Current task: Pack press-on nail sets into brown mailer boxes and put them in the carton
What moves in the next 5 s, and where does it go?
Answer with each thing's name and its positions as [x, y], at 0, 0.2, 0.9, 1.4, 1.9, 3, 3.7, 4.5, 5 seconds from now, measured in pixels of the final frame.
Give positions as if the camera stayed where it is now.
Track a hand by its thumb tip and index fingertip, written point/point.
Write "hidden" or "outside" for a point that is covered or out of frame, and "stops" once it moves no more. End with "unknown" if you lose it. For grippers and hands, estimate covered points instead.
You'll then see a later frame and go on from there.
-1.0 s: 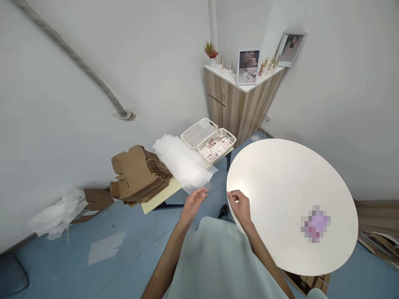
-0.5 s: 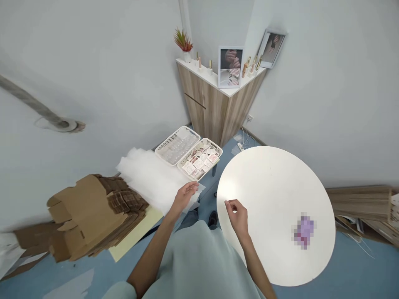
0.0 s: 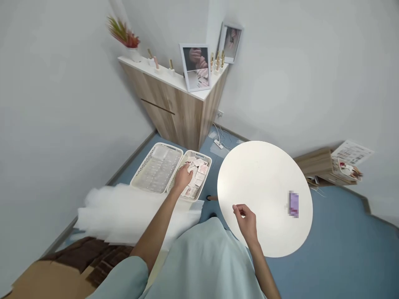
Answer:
pink press-on nail set on white card: hidden hidden [199, 173] [255, 211] [271, 216] [259, 206] [262, 211] [257, 207] [263, 211]
left hand: [192, 170]/[191, 165] [198, 167]/[196, 163] [204, 171]/[201, 171] [254, 215]/[248, 213] [272, 222]/[264, 220] [258, 211]/[249, 202] [260, 214]/[262, 209] [259, 217]/[249, 203] [258, 214]/[252, 209]
right hand: [235, 205]/[234, 213] [232, 210]/[231, 217] [247, 216]/[244, 222] [264, 210]/[258, 212] [285, 212]/[277, 218] [268, 203]/[264, 206] [272, 205]/[265, 208] [265, 207]/[263, 210] [273, 211]/[269, 214]

